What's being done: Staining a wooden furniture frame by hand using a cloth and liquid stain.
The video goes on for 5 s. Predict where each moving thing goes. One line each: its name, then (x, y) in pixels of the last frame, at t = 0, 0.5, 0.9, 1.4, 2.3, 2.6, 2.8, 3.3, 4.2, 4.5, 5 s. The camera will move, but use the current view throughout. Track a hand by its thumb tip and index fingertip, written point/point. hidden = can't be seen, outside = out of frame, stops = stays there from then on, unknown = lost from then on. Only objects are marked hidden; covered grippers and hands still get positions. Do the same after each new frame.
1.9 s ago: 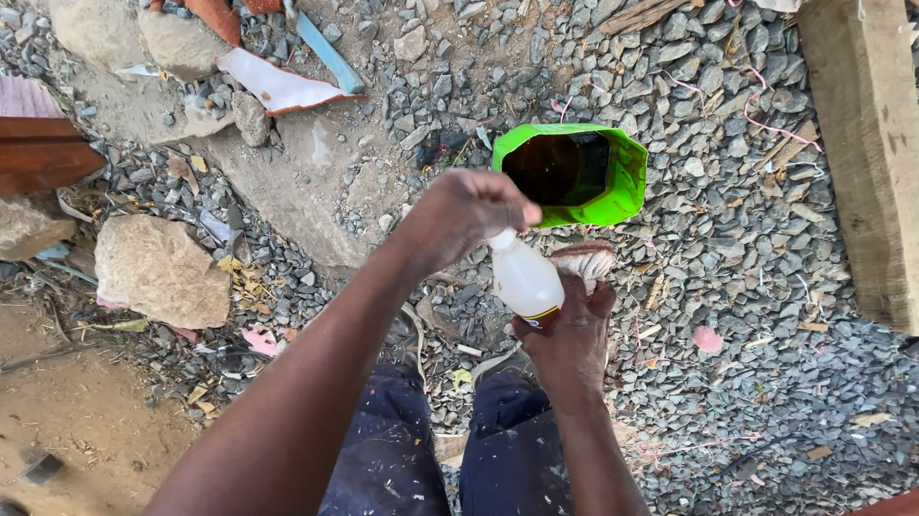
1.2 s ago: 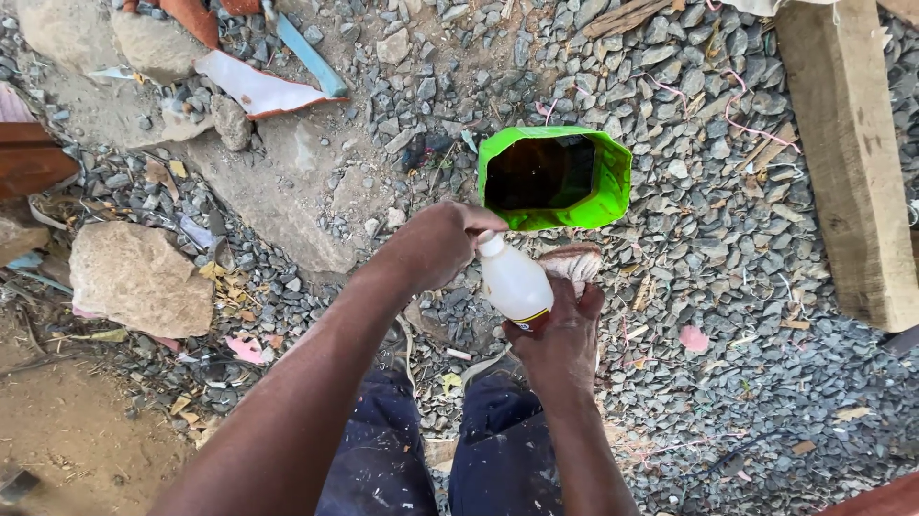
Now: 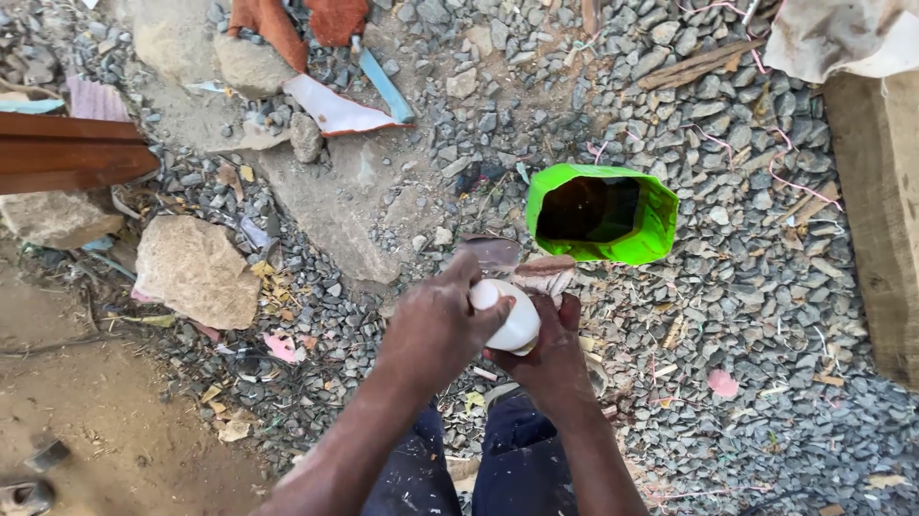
white plastic bottle: (507, 317) (406, 211) (400, 198) stops
green cut-open plastic container: (602, 214) (602, 214) (602, 214) (602, 214) (604, 300) (588, 307) (607, 314) (615, 386) hidden hidden hidden
stained white cloth pad: (546, 275) (536, 286) (539, 285) (512, 294) (435, 310) (432, 305) (463, 307) (434, 381) hidden hidden hidden
left hand: (512, 307)/(485, 298) (408, 236)/(379, 242) (402, 198)/(360, 204) (534, 297)/(545, 333) (468, 334)/(420, 334) (460, 336)/(421, 327) (483, 355)/(446, 322) (465, 458)/(454, 377) unknown
right hand: (479, 351)/(514, 305) (487, 330)/(509, 308) (506, 311)/(513, 305) (510, 346)/(521, 311) (657, 355)/(659, 341) (648, 373)/(641, 355) (669, 382)/(667, 375) (697, 463)/(687, 454) outside unknown

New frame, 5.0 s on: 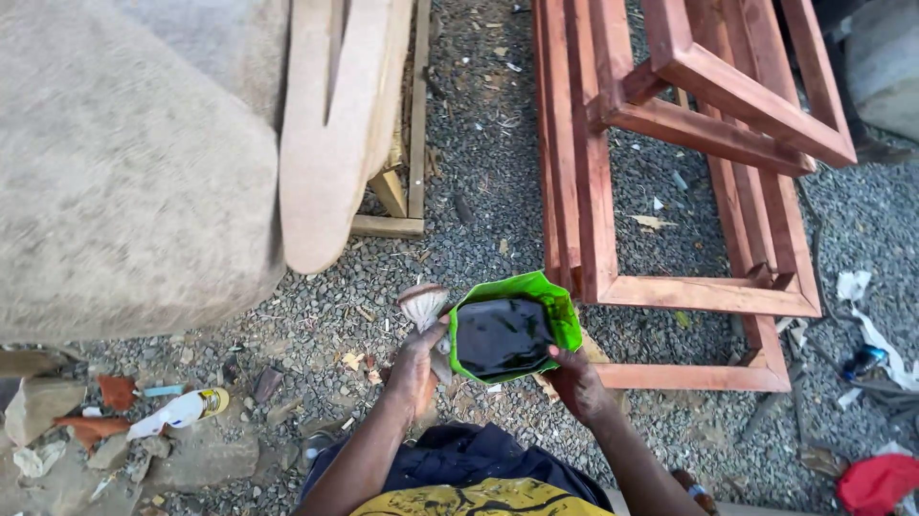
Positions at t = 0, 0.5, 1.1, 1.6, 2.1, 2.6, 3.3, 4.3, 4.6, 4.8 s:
green cut-open plastic container: (511, 331) (527, 324) (522, 309) (542, 359) (578, 401) (594, 405) (576, 405) (580, 387) (596, 389) (607, 416)
stained white cloth pad: (424, 307) (443, 272) (443, 261) (466, 302) (506, 340) (519, 350) (493, 353) (489, 334) (513, 344) (524, 364)
left hand: (447, 326)/(450, 323) (463, 292)/(462, 297) (459, 286)/(455, 289) (478, 331)/(468, 331) (519, 371)/(509, 371) (527, 376)/(525, 380) (502, 377)/(500, 396) (501, 357)/(500, 359) (534, 369)/(507, 367) (533, 388)/(533, 395)
right hand: (544, 345)/(547, 311) (568, 357)/(565, 331) (543, 350)/(557, 312) (559, 413)/(574, 373) (596, 454)/(606, 421) (623, 459)/(629, 429) (613, 465)/(615, 423) (615, 450)/(624, 402) (628, 451)/(636, 403) (640, 476)/(642, 436)

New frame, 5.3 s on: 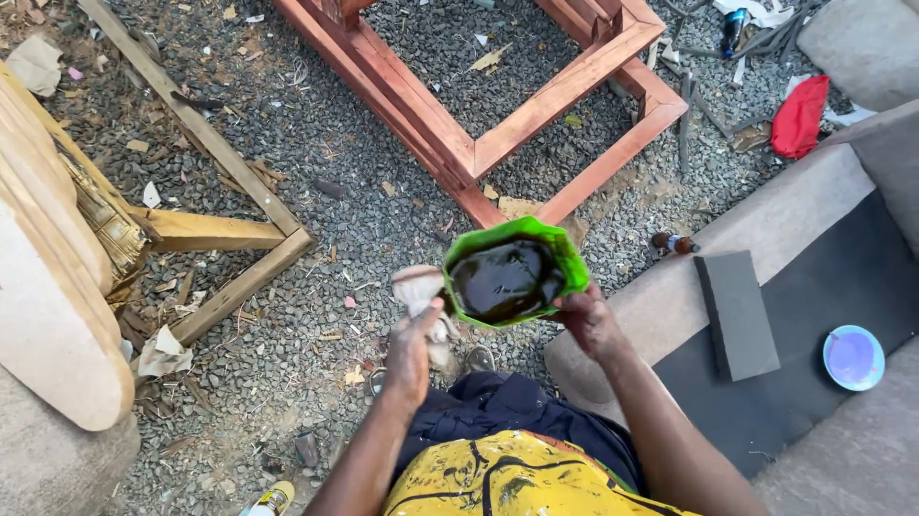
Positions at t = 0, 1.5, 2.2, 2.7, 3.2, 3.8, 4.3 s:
green cut-open plastic container: (513, 272) (459, 260) (428, 237) (411, 225) (386, 224) (393, 228) (385, 225)
stained white cloth pad: (418, 290) (349, 275) (374, 238) (380, 211) (407, 214) (402, 223) (470, 194)
left hand: (439, 306)/(447, 311) (340, 283)/(363, 292) (379, 243)/(383, 241) (387, 217)/(391, 220) (410, 231)/(413, 227) (379, 226)/(384, 225) (415, 212)/(421, 206)
right hand: (554, 302)/(551, 267) (486, 279)/(488, 264) (446, 246)/(452, 230) (418, 226)/(418, 214) (404, 213)/(406, 214) (398, 224)/(397, 215) (478, 196)/(476, 194)

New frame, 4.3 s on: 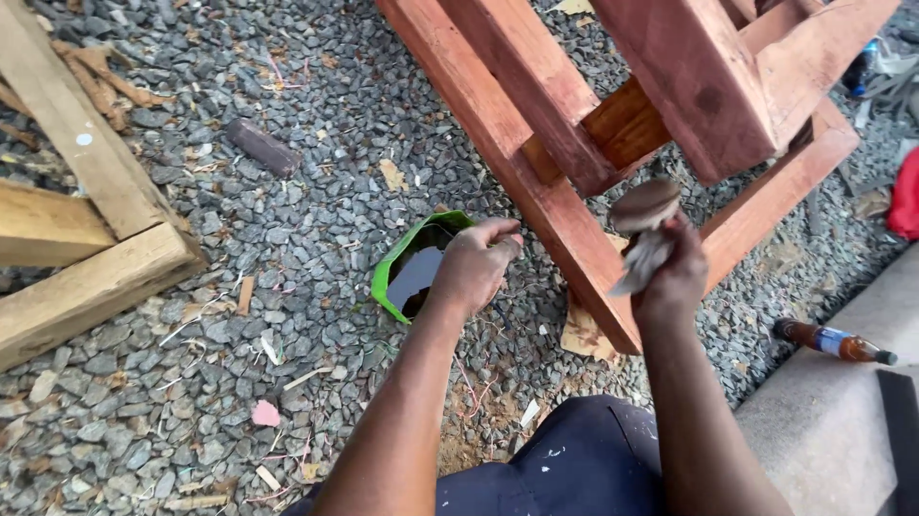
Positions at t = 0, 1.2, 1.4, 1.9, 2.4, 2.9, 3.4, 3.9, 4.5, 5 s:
green cut-open plastic container: (419, 267) (430, 276) (429, 278) (426, 274) (436, 275) (427, 270) (439, 268) stops
stained white cloth pad: (645, 219) (423, 280) (420, 279) (426, 279) (412, 305) (435, 277) (427, 302) (453, 313) (458, 264) (419, 280)
left hand: (523, 244)/(527, 230) (391, 247)/(393, 260) (389, 250)/(388, 261) (388, 262)/(393, 273) (376, 245)/(375, 286) (368, 255)/(366, 263) (391, 250)/(381, 276) (394, 243)/(379, 276) (396, 252)/(384, 279) (399, 250)/(388, 274)
right hand: (671, 226)/(665, 222) (424, 286)/(422, 270) (431, 282)/(423, 264) (429, 261)/(431, 261) (417, 278)/(418, 286) (445, 253)/(453, 254) (426, 309)/(422, 299) (452, 325)/(450, 318) (481, 263)/(462, 255) (428, 285)/(416, 264)

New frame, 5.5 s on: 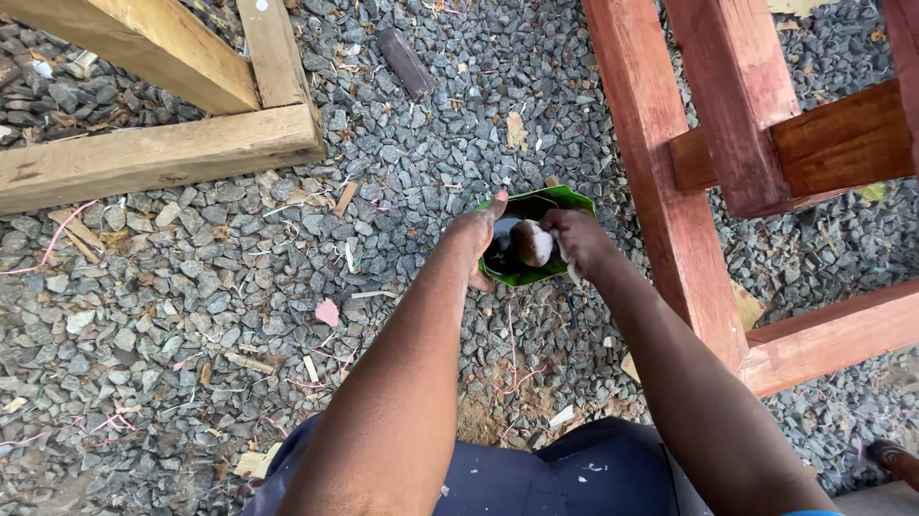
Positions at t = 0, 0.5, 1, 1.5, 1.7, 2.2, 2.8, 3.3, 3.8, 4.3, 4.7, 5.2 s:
green cut-open plastic container: (534, 235) (542, 232) (545, 232) (553, 221) (559, 223) (582, 231) (636, 253) stops
stained white cloth pad: (533, 242) (528, 276) (574, 278) (528, 270) (550, 297) (646, 277) (694, 280) (714, 346) (697, 308) (673, 273) (637, 229) (624, 213)
left hand: (503, 198)/(482, 222) (501, 179)/(493, 221) (497, 187)/(487, 203) (494, 182)/(485, 210) (495, 182)/(484, 209) (504, 194)/(479, 221) (560, 162)/(512, 162) (623, 165)/(588, 143) (667, 241)/(634, 220) (621, 220)/(624, 214) (643, 228)/(627, 203) (630, 228)/(611, 177)
right hand: (534, 227)/(532, 227) (528, 285)/(532, 271) (582, 270)/(573, 263) (535, 280)/(524, 261) (556, 294)/(549, 283) (669, 278)/(646, 277) (696, 283)/(711, 278) (711, 348)/(733, 343) (696, 304)/(709, 293) (683, 280)/(692, 252) (672, 240)/(659, 237) (639, 232)/(629, 219)

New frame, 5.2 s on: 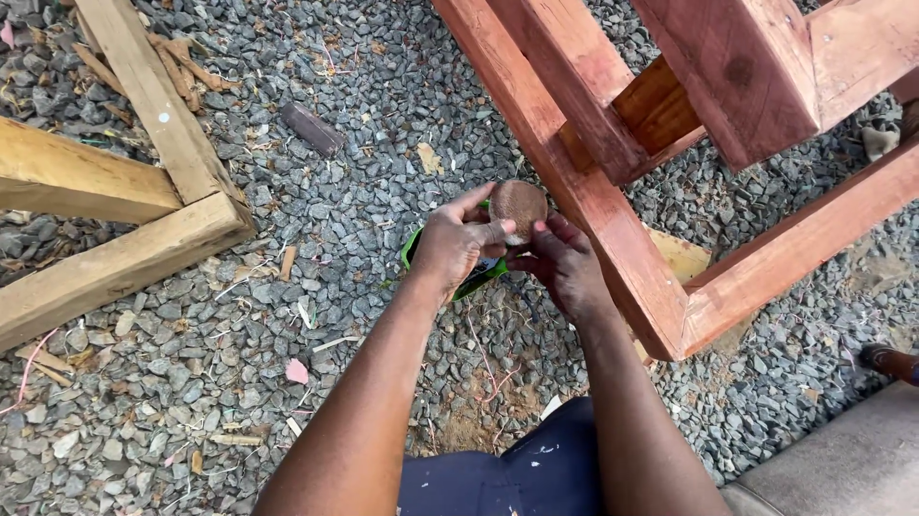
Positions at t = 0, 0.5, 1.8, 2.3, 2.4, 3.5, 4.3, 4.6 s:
stained white cloth pad: (517, 212) (509, 211) (491, 214) (505, 213) (501, 212) (445, 209) (454, 193) (471, 197)
left hand: (521, 225)/(499, 184) (504, 215)/(489, 187) (498, 205)/(491, 216) (523, 204)/(516, 215) (522, 204)/(523, 217) (469, 195)/(467, 220) (484, 205)/(485, 200) (516, 222)/(504, 199)
right hand: (534, 225)/(525, 216) (532, 229)/(522, 212) (503, 218)/(509, 201) (510, 219)/(506, 210) (499, 225)/(495, 212) (459, 260)/(477, 290) (494, 237)/(500, 237) (476, 245)/(494, 251)

